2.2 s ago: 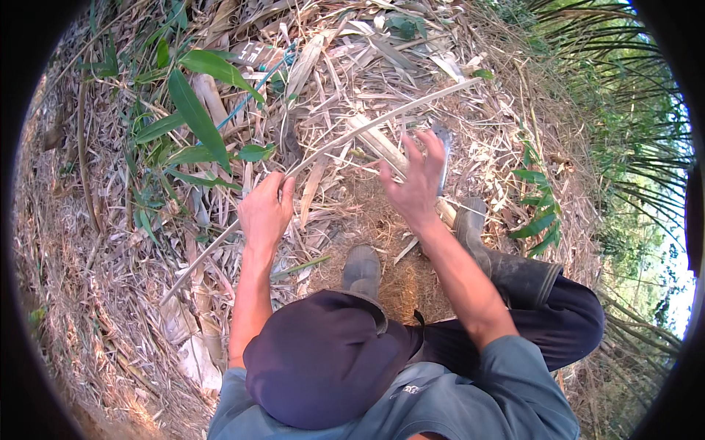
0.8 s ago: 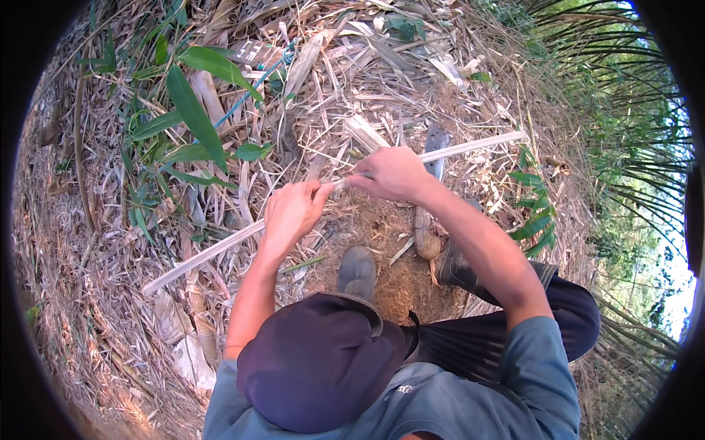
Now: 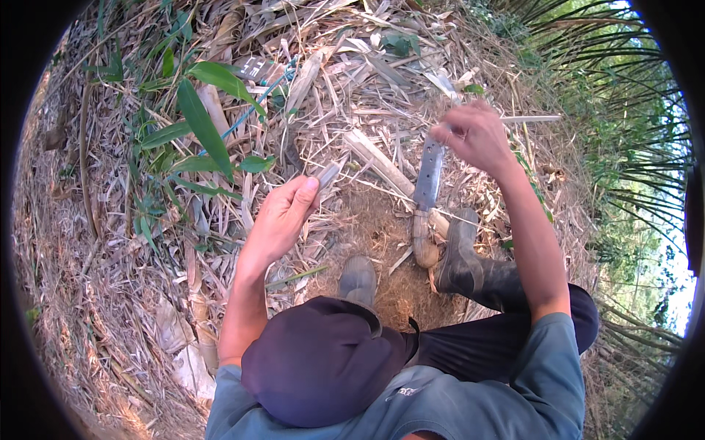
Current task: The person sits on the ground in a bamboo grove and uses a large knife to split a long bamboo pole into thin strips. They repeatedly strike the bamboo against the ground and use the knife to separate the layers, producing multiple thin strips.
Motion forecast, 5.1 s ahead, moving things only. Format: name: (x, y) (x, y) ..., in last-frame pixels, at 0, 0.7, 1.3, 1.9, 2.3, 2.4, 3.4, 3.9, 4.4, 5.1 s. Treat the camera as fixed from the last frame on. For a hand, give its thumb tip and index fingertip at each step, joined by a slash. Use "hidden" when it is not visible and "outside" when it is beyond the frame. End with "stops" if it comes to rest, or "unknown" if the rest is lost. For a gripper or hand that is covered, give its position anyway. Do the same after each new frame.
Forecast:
large knife with holed blade and wooden handle: (426, 194) (426, 194) (426, 194) (426, 194) (426, 194) (437, 187) (492, 188) (648, 171) hidden hidden
long flat bamboo strip: (380, 143) (370, 192) (358, 198) (347, 202) (301, 175) (327, 146) (453, 89) (459, 112) (476, 118) (506, 146)
left hand: (314, 180)/(316, 206) (329, 217)/(321, 209) (286, 221)/(269, 228) (261, 201)/(257, 205) (183, 144)/(199, 129) (214, 102)/(237, 85) (470, 46)/(464, 47) (472, 63)/(464, 62) (488, 87)/(490, 80) (516, 159)/(520, 149)
right hand: (435, 134)/(445, 121) (459, 149)/(454, 152) (428, 184)/(445, 181) (424, 196)/(439, 198) (393, 206)/(402, 205) (404, 201)/(418, 194) (452, 184)/(451, 192) (543, 185)/(533, 184) (575, 225)/(579, 189) (564, 229)/(585, 187)

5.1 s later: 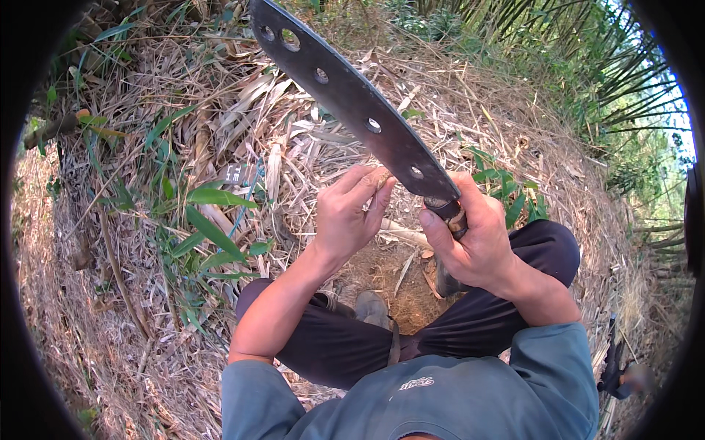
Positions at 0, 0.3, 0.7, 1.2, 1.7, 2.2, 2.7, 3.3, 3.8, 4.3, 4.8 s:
large knife with holed blade and wooden handle: (399, 154) (387, 160) (383, 159) (392, 156) (409, 160) (413, 162) (416, 158) (417, 164) (425, 161) (421, 163) (459, 155)
long flat bamboo strip: (378, 179) (376, 181) (377, 181) (382, 186) (384, 185) (382, 187) (382, 185) (390, 190) (396, 186) (396, 179) (406, 181)
left hand: (390, 183)/(389, 175) (389, 185)/(389, 177) (387, 184)/(387, 182) (389, 194)/(384, 179) (385, 196)/(378, 199) (384, 196)/(377, 201) (386, 194)/(381, 198) (394, 204)/(386, 210) (397, 197)/(390, 201) (410, 184)/(402, 200) (398, 204)/(400, 205)
right hand: (423, 217)/(427, 179) (420, 221)/(421, 183) (420, 219)/(419, 181) (423, 213)/(420, 175) (426, 203)/(427, 172) (425, 206)/(424, 172) (425, 205)/(423, 169) (436, 207)/(433, 170) (440, 206)/(436, 170) (434, 203)/(432, 166) (458, 195)/(459, 161)

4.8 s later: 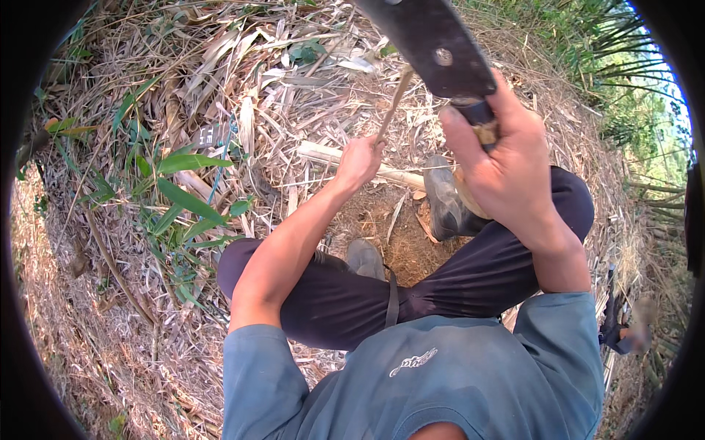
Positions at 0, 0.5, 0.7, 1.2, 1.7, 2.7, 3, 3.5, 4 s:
large knife with holed blade and wooden handle: (439, 55) (470, 52) (458, 51) (453, 56) (462, 57) (525, 58) (468, 58) (455, 58) (460, 58)
long flat bamboo strip: (389, 118) (406, 121) (403, 120) (403, 126) (409, 122) (419, 117) (396, 119) (393, 121) (401, 122)
left hand: (381, 142)/(384, 143) (398, 148)/(398, 148) (396, 147)/(396, 146) (392, 152)/(392, 155) (389, 146)/(389, 150) (395, 145)/(395, 148) (389, 143)/(388, 143) stops
right hand: (447, 118)/(444, 78) (457, 112)/(456, 74) (460, 107)/(460, 76) (471, 112)/(469, 81) (478, 115)/(472, 79) (508, 102)/(511, 72) (475, 104)/(475, 69) (476, 118)/(469, 79) (489, 117)/(483, 81)

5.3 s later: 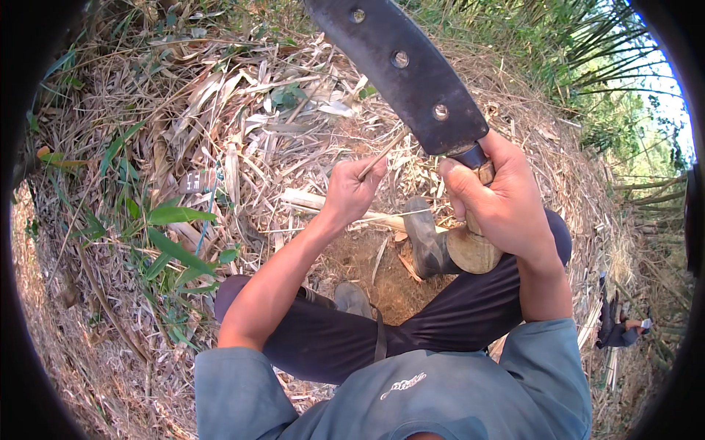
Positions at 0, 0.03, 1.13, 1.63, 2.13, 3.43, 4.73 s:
large knife with holed blade and wooden handle: (434, 106) (434, 106) (453, 119) (458, 120) (428, 110) (430, 113) (437, 127)
long flat bamboo strip: (374, 162) (375, 161) (393, 152) (385, 152) (378, 150) (340, 154) (339, 208)
left hand: (386, 160)/(372, 182) (386, 160)/(370, 184) (399, 155)/(382, 185) (393, 150)/(380, 178) (393, 145)/(379, 176) (355, 159)/(335, 157) (381, 185)/(360, 196)
right hand: (448, 170)/(437, 144) (448, 169)/(438, 144) (435, 174)/(434, 150) (435, 181)/(434, 143) (435, 164)/(436, 138) (434, 182)/(428, 156) (420, 167)/(425, 175)

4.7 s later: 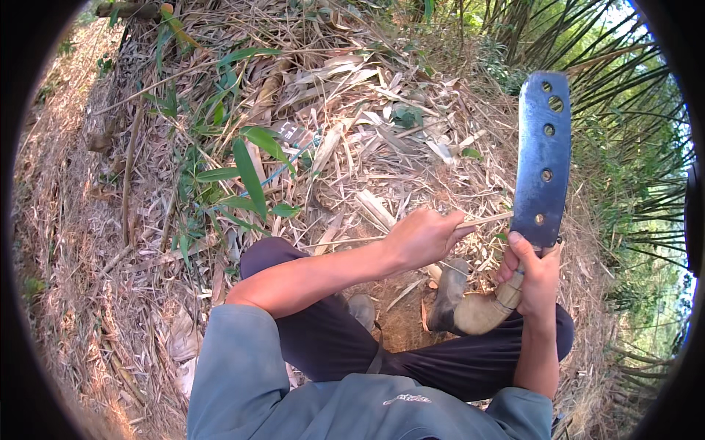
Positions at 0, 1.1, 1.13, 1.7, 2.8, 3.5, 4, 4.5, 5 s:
large knife with holed blade and wooden handle: (538, 211) (591, 121) (590, 114) (349, 45) (199, 246) (137, 388) (128, 378) (136, 380) (125, 371)
long flat bamboo strip: (430, 230) (411, 145) (408, 144) (266, 105) (174, 259) (145, 347) (180, 299) (179, 310) (177, 290)
left hand: (472, 231)/(450, 231) (453, 151)/(444, 137) (449, 147)/(441, 132) (259, 140)/(258, 124) (176, 263)/(178, 258) (155, 353)/(151, 345) (199, 317)/(200, 313) (197, 326)/(201, 325) (198, 318)/(202, 315)
right hand: (512, 233)/(511, 240) (564, 151)/(550, 147) (565, 144)/(551, 138) (329, 74)/(339, 89) (143, 239)/(159, 242) (135, 388)/(145, 390) (135, 384)/(138, 376) (143, 385)/(141, 378) (137, 378)/(132, 370)

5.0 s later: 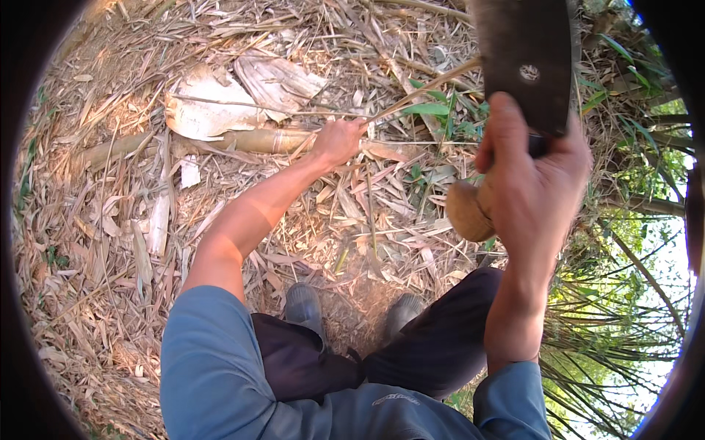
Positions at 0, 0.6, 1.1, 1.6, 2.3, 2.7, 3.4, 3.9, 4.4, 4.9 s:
large knife with holed blade and wooden handle: (529, 88) (505, 84) (473, 102) (528, 109) (468, 116) (493, 110) (473, 97) (491, 94) (533, 116) (484, 105)
long flat bamboo strip: (402, 101) (400, 106) (379, 107) (397, 102) (393, 121) (402, 101) (393, 94) (377, 101) (388, 95) (381, 101)
left hand: (362, 128)/(358, 129) (362, 125)/(359, 122) (352, 123)/(348, 126) (360, 130)/(356, 131) (388, 121)/(388, 112) (414, 107)/(400, 125) (411, 100)/(386, 124) (365, 128)/(360, 124) (370, 125)/(363, 122) (362, 122)/(356, 116)
right hand: (490, 96)/(489, 83) (481, 100)/(480, 88) (466, 122)/(468, 113) (504, 124)/(505, 110) (460, 140)/(460, 126) (471, 125)/(467, 139) (468, 118)/(465, 104) (480, 107)/(477, 98) (495, 121)/(491, 109) (474, 128)/(470, 118)

